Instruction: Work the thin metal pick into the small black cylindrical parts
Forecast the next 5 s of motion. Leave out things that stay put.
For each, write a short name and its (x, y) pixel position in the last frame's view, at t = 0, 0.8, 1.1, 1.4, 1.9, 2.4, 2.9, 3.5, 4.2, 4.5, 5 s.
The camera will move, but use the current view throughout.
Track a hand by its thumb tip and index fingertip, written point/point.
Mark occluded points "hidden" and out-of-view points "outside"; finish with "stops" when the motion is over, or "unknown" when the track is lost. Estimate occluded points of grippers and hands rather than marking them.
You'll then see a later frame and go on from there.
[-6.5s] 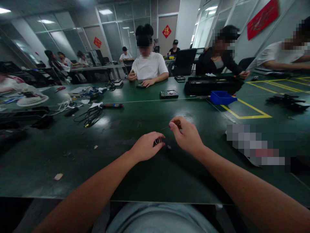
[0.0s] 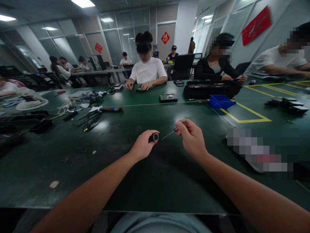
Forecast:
right hand: (177, 122)/(175, 127) (175, 125)/(172, 127) (171, 128)/(171, 129) (170, 129)/(170, 130) (172, 126)/(170, 129) (173, 127)/(169, 128) (173, 126)/(171, 125) (179, 119)/(177, 124) (174, 124)/(172, 127) (169, 129)/(170, 131) (170, 130)/(169, 130)

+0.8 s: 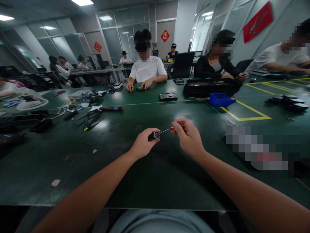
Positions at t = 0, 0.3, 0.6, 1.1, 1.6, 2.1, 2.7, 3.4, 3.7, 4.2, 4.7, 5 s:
right hand: (174, 124)/(172, 125) (170, 127)/(170, 128) (170, 127)/(169, 129) (171, 125)/(169, 128) (173, 126)/(168, 126) (172, 125)/(170, 124) (178, 118)/(176, 123) (174, 123)/(172, 126) (168, 127)/(169, 129) (170, 128)/(168, 129) (167, 130)/(168, 130) (166, 131)/(166, 132)

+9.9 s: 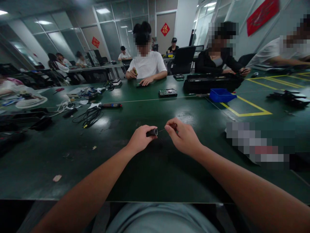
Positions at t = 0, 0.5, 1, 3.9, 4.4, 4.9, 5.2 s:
black cylindrical part with silver rim: hidden hidden hidden (20, 148) (24, 146) (27, 144) (30, 143)
left hand: (156, 137)/(158, 129) (159, 137)/(159, 132) (164, 153)/(164, 148) (24, 148)/(19, 142) unknown

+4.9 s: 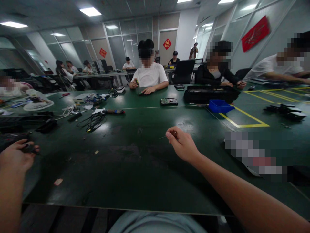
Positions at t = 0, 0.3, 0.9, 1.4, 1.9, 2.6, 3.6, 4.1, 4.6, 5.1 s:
black cylindrical part with silver rim: (34, 146) (36, 145) (115, 125) (153, 140) (153, 140) (155, 140) (152, 139) stops
right hand: (167, 134)/(167, 136) (167, 134)/(167, 136) (167, 134)/(167, 136) (167, 135)/(165, 132) (170, 131)/(170, 133) (170, 130)/(170, 130) (169, 133)/(166, 130) (171, 132)/(167, 130) (171, 129)/(170, 130) (176, 125)/(173, 128)

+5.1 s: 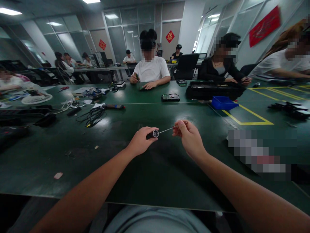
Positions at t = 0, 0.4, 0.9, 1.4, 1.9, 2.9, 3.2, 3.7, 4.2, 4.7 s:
right hand: (178, 121)/(175, 125) (176, 123)/(173, 126) (172, 129)/(170, 131) (173, 130)/(170, 131) (173, 126)/(170, 130) (174, 125)/(171, 126) (175, 124)/(171, 131) (174, 127)/(170, 129) (174, 125)/(171, 130) (175, 122)/(172, 127)

